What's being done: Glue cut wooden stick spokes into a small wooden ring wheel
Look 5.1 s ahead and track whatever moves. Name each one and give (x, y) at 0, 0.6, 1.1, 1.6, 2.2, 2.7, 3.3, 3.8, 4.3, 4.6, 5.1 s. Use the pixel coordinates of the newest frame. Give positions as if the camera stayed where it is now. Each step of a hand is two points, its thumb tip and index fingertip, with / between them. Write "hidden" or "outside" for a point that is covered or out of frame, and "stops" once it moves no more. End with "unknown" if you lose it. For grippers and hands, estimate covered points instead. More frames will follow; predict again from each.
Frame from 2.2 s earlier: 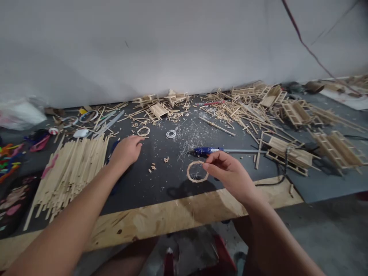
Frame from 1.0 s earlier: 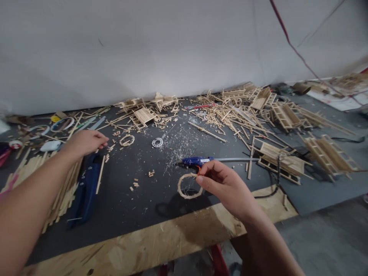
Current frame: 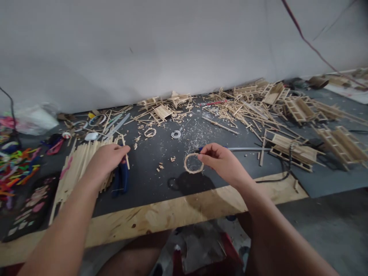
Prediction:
wooden ring wheel: (194, 163) (156, 147) stops
long wooden stick: (125, 153) (145, 172) (137, 156) (114, 165) (128, 165) (172, 165) (179, 169) (186, 164) (182, 168) (183, 170) (183, 171)
blue cutting pliers: (121, 172) (121, 172) (121, 172) (122, 164) (153, 149) (195, 149) (220, 146) (203, 159) (201, 177) (198, 180) (195, 182)
left hand: (129, 150)/(126, 158) (148, 172)/(149, 172) (136, 164)/(140, 164) (128, 176)/(119, 176) (155, 169)/(143, 170) (190, 175)/(182, 171) (203, 182)/(183, 186) (180, 178)/(187, 174) (174, 185)/(182, 173) (176, 186)/(183, 178) (175, 187)/(183, 178)
right hand: (198, 155)/(201, 157) (163, 134)/(167, 135) (225, 133)/(225, 134) (200, 157)/(199, 155) (172, 163)/(171, 157) (183, 157)/(182, 159) (209, 146)/(208, 149) (201, 178)/(200, 174) (204, 198)/(199, 175) (204, 201)/(199, 176) (201, 202)/(196, 179)

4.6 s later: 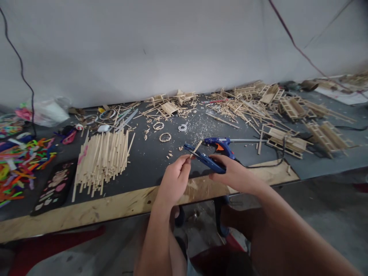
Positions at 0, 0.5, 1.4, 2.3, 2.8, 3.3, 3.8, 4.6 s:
long wooden stick: (194, 150) (194, 151) (162, 142) (162, 142) (162, 141) (163, 141) (170, 134) (188, 138)
blue cutting pliers: (206, 159) (203, 162) (202, 143) (206, 145) (206, 145) (206, 146) (207, 146) (207, 155)
left hand: (189, 161)/(194, 158) (189, 162)/(193, 158) (160, 144)/(162, 140) (160, 144)/(162, 141) (159, 144)/(162, 139) (160, 145)/(163, 141) (164, 140)/(167, 137) (180, 144)/(185, 140)
right hand: (211, 175)/(206, 158) (209, 177)/(204, 160) (195, 149)/(198, 152) (198, 148)/(199, 150) (198, 148)/(199, 150) (198, 148)/(200, 150) (199, 148)/(200, 150) (202, 159)/(202, 159)

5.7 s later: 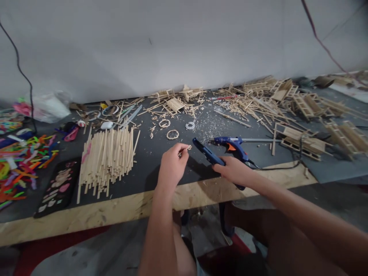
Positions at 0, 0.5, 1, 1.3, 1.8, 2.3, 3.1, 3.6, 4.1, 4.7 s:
wooden ring wheel: (173, 134) (173, 134) (173, 134) (169, 138) (169, 134) (197, 145) (215, 143) (215, 142) (216, 141) (214, 144)
long wooden stick: (185, 150) (141, 152) stops
short wooden spoke: hidden (184, 119) (184, 119) (184, 119) (189, 111) (212, 142) (221, 143) (218, 144) stops
blue cutting pliers: (213, 158) (239, 119) stops
left hand: (186, 152)/(190, 149) (162, 143)/(159, 139) (174, 136)/(165, 127) (173, 138)/(167, 133) (174, 137)/(169, 127) (203, 151)/(195, 134) (221, 149)/(209, 134) (219, 148)/(214, 142) (217, 147)/(217, 143) (213, 146)/(215, 147)
right hand: (216, 167)/(220, 172) (239, 126)/(246, 124) unknown

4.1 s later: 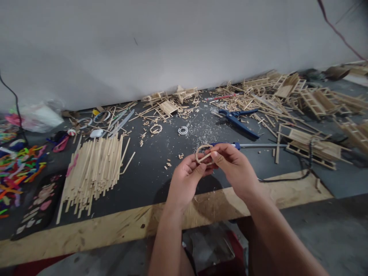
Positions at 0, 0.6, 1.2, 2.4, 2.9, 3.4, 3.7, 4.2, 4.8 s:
wooden ring wheel: (205, 154) (203, 158) (202, 157) (200, 159) (195, 158) (195, 159) (204, 161) (209, 161) (205, 156)
short wooden spoke: (205, 157) (204, 158) (202, 157) (200, 159) (195, 158) (196, 158) (205, 160) (210, 160) (206, 155)
blue hot glue gun: (227, 146) (227, 146) (227, 146) (227, 146) (227, 146) (232, 152) (242, 149) (234, 147) (240, 144)
left hand: (206, 162)/(207, 156) (201, 161)/(205, 160) (198, 161)/(199, 160) (197, 161)/(198, 163) (191, 161)/(193, 164) (190, 162)/(192, 165) (199, 163)/(201, 166) (205, 163)/(208, 165) (201, 159)/(204, 162)
right hand: (213, 153)/(211, 154) (211, 155)/(208, 156) (210, 153)/(207, 157) (207, 155)/(203, 158) (241, 146)/(239, 147) (234, 158)/(239, 153) (227, 156)/(228, 151) (219, 158)/(221, 155) (224, 154)/(225, 152)

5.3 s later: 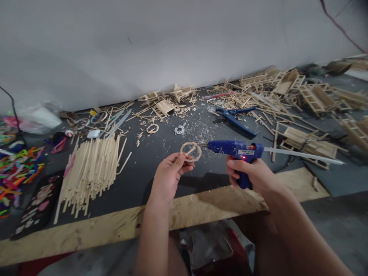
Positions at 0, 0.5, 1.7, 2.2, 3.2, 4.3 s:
wooden ring wheel: (191, 152) (191, 151) (183, 154) (194, 159) (192, 159) (196, 158)
short wooden spoke: (191, 150) (191, 150) (183, 152) (194, 158) (192, 159) (196, 158)
blue hot glue gun: (236, 153) (235, 153) (225, 143) (220, 146) stops
left hand: (186, 155)/(189, 158) (186, 154)/(189, 157) (178, 158)/(183, 160) (188, 162)/(193, 165) (188, 159)/(192, 164) (196, 168)/(199, 167)
right hand: (226, 163)/(229, 166) (224, 164)/(230, 169) (239, 139)/(239, 142) (200, 164)/(199, 164) (198, 163)/(197, 163) (205, 155)/(203, 154)

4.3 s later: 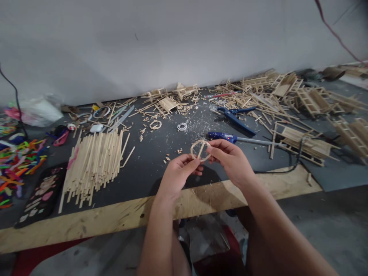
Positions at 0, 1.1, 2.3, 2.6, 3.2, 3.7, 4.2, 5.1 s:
wooden ring wheel: (201, 150) (197, 157) (193, 162) (174, 156) (169, 149) (171, 146) stops
short wooden spoke: (201, 150) (198, 153) (193, 162) (174, 156) (169, 149) (171, 146) stops
blue hot glue gun: (223, 139) (223, 139) (223, 139) (224, 144) (222, 147) (213, 157) stops
left hand: (200, 160)/(203, 160) (198, 156)/(202, 159) (185, 163)/(187, 162) (167, 161)/(169, 159) (163, 154)/(164, 154) (166, 151)/(167, 151) stops
right hand: (209, 148)/(207, 147) (205, 152)/(202, 152) (216, 147)/(214, 149) (238, 144)/(239, 146) (216, 154)/(215, 153) (202, 167)/(207, 169) stops

